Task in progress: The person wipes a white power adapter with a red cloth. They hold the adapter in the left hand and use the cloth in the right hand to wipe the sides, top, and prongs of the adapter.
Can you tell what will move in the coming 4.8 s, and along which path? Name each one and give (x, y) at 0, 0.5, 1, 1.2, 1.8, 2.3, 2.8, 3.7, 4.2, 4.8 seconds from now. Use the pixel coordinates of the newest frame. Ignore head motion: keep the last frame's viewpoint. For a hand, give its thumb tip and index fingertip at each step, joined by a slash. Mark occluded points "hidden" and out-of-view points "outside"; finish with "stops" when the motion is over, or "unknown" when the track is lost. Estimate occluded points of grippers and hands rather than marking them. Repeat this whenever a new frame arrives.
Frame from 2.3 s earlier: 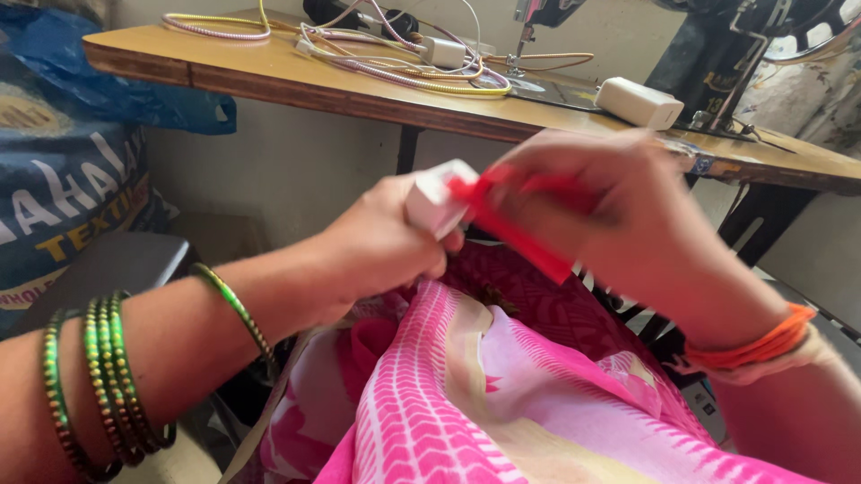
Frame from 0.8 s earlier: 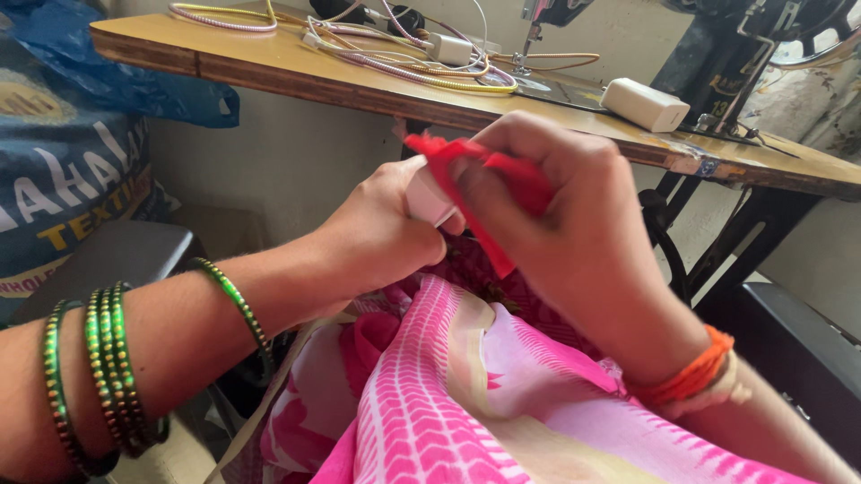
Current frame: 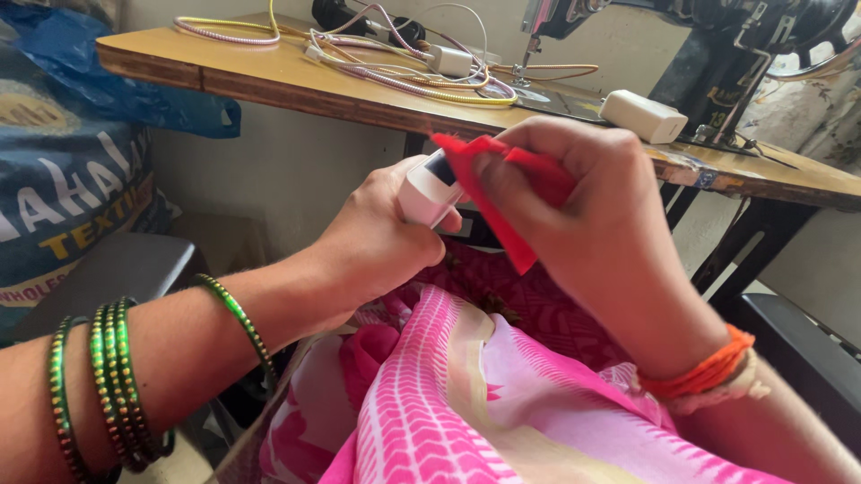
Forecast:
white power adapter: (430, 187) (429, 182) (425, 190) (434, 188) (424, 214) (428, 218) (433, 211) (444, 217) (437, 224) (447, 213)
red cloth: (503, 179) (505, 175) (487, 188) (498, 174) (460, 200) (469, 205) (478, 193) (495, 186) (483, 198) (510, 196)
left hand: (435, 245)/(457, 204) (431, 237)/(457, 195) (425, 230)/(456, 184) (431, 236)/(461, 185) (425, 248)/(452, 230) (428, 259)/(447, 246) (431, 256)/(452, 232) (434, 259)/(464, 193) (431, 264)/(453, 240) (435, 258)/(467, 224)
right hand: (475, 158)/(480, 164) (484, 157)/(488, 159) (465, 169)/(467, 175) (475, 148)/(477, 149) (441, 195)/(446, 180) (464, 200)/(447, 191) (455, 181)/(458, 182) (472, 174)/(480, 178) (460, 189)/(469, 184) (491, 185)/(504, 192)

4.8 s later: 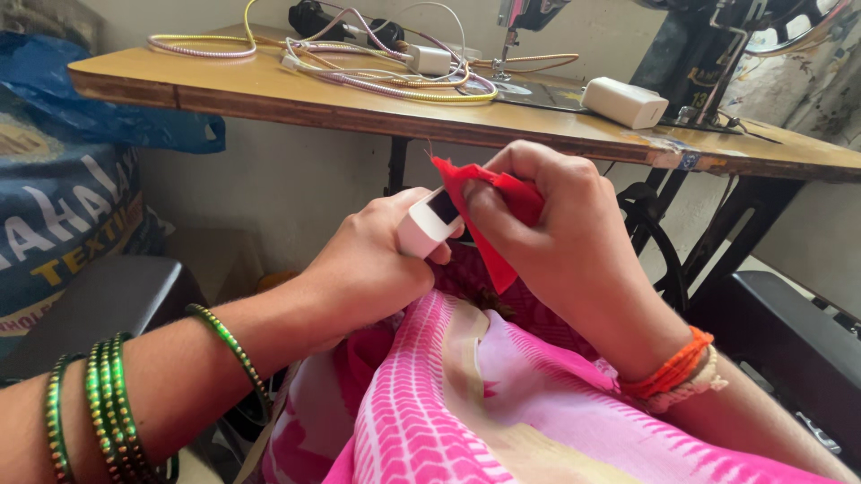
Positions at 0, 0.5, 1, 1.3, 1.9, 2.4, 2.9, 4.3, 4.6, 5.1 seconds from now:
white power adapter: (430, 222) (425, 218) (438, 222) (418, 237) (429, 230) (433, 228) (431, 220) (431, 224) (418, 234) (418, 235)
red cloth: (490, 202) (488, 201) (496, 199) (455, 216) (477, 207) (481, 197) (498, 207) (480, 196) (451, 211) (451, 211)
left hand: (421, 268)/(451, 231) (454, 252)/(445, 218) (464, 258)/(450, 238) (453, 261)/(443, 239) (454, 258)/(444, 229) (460, 254)/(436, 190) (450, 260)/(443, 234) (449, 257)/(444, 234) (451, 260)/(432, 237) (452, 260)/(442, 235)
right hand: (470, 193)/(484, 198) (462, 186)/(471, 194) (471, 179)/(470, 179) (443, 218)/(449, 216) (460, 196)/(458, 196) (466, 188)/(469, 195) (478, 197)/(480, 204) (458, 184)/(459, 185) (441, 205)/(450, 203) (439, 209)/(447, 204)

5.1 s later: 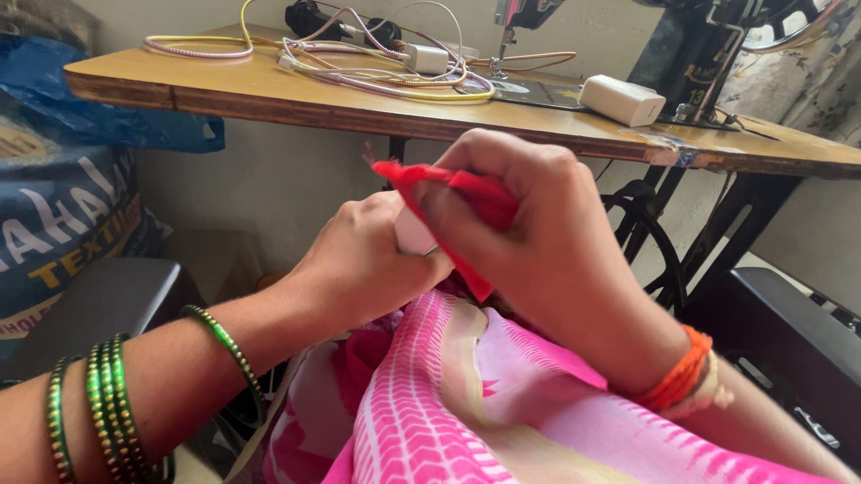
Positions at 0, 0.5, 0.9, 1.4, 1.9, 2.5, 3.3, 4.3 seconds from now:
left hand: (449, 255)/(438, 230) (447, 255)/(432, 231) (445, 259)/(437, 244) (446, 257)/(430, 248) (440, 257)/(427, 257) (443, 257)/(428, 225) (443, 254)/(430, 243) (443, 257)/(425, 250)
right hand: (434, 203)/(443, 198) (435, 197)/(443, 203) (431, 208)/(440, 208) (435, 210)/(439, 214) (426, 214)/(429, 212) (438, 193)/(437, 190) (432, 213)/(434, 211) (431, 212)/(435, 210)

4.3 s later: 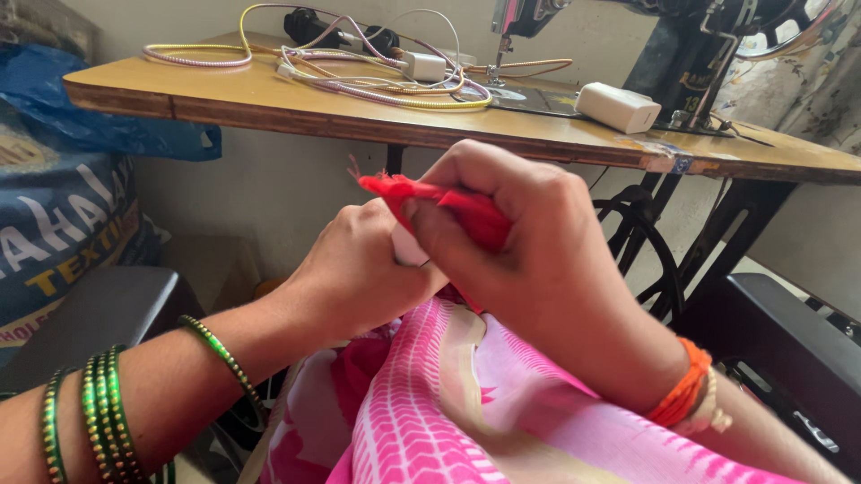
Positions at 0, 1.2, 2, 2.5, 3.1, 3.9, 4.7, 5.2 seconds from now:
white power adapter: (408, 243) (423, 235) (407, 241) (408, 239) (408, 241) (426, 230) (410, 244) (410, 245)
red cloth: (437, 214) (474, 197) (440, 210) (442, 209) (441, 212) (478, 191) (441, 215) (441, 217)
left hand: (442, 264)/(424, 257) (451, 255)/(427, 187) (435, 264)/(416, 251) (441, 258)/(426, 237) (444, 257)/(435, 235) (442, 258)/(439, 225) (438, 264)/(424, 249) (437, 264)/(420, 251)
right hand: (430, 221)/(434, 219) (454, 189)/(450, 186) (427, 219)/(433, 213) (418, 210)/(431, 208) (420, 211)/(429, 212) (456, 176)/(458, 179) (416, 215)/(427, 213) (418, 221)/(433, 214)

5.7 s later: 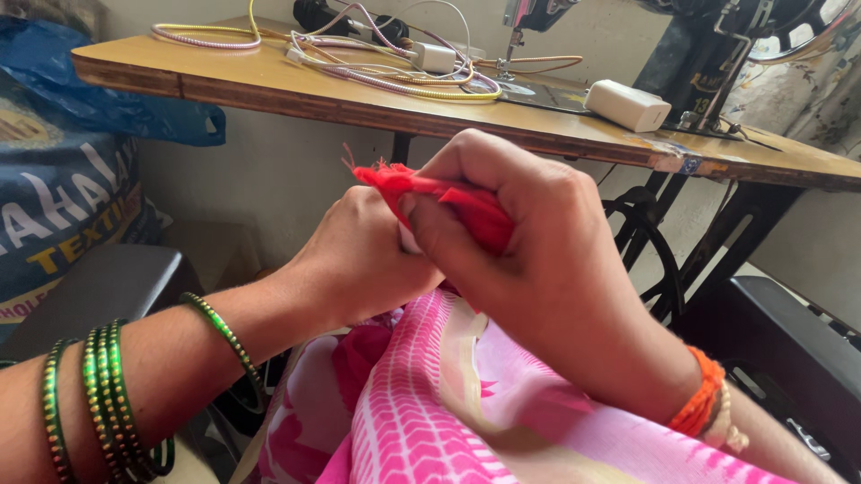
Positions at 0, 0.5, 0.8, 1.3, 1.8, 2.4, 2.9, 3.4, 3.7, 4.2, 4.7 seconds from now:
white power adapter: (409, 237) (415, 226) (435, 213) (424, 223) (423, 228) (437, 226) (428, 230) stops
red cloth: (439, 204) (452, 193) (492, 172) (474, 186) (471, 191) (489, 183) (473, 191) (475, 189) (471, 188) (468, 187) (479, 182)
left hand: (440, 249)/(429, 246) (446, 246)/(434, 225) (450, 241)/(449, 214) (450, 246)/(444, 210) (447, 250)/(446, 213) (454, 249)/(450, 189) (454, 251)/(443, 224) (455, 253)/(447, 218) (454, 253)/(442, 223) (452, 250)/(438, 226) (452, 249)/(439, 200)
right hand: (419, 215)/(430, 203) (421, 191)/(433, 185) (470, 156)/(472, 157) (442, 172)/(451, 175) (446, 178)/(453, 185) (463, 166)/(462, 174) (448, 179)/(453, 183) (448, 174)/(452, 182) (443, 173)/(452, 175) (441, 175)/(448, 173) (456, 170)/(461, 172)

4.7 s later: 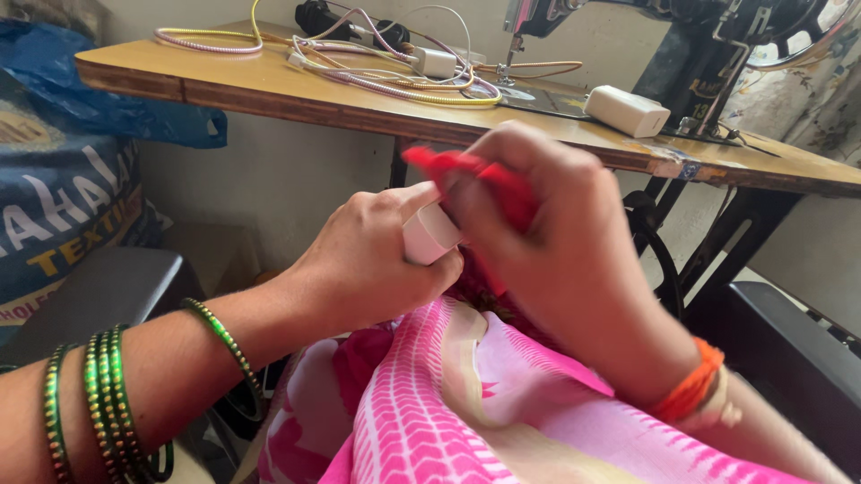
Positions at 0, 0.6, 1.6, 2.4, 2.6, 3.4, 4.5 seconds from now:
white power adapter: (430, 231) (413, 247) (437, 231) (428, 234) (439, 232) (437, 234) (446, 237)
red cloth: (478, 188) (446, 209) (490, 189) (474, 195) (493, 187) (488, 190) (499, 192)
left hand: (452, 254)/(439, 205) (439, 261)/(418, 262) (449, 257)/(448, 204) (453, 252)/(449, 223) (457, 255)/(455, 198) (452, 260)/(452, 222) (462, 264)/(460, 209)
right hand: (456, 177)/(460, 179) (430, 218)/(440, 214) (467, 178)/(472, 176) (450, 183)/(453, 176) (470, 171)/(473, 176) (463, 173)/(467, 172) (475, 178)/(478, 184)

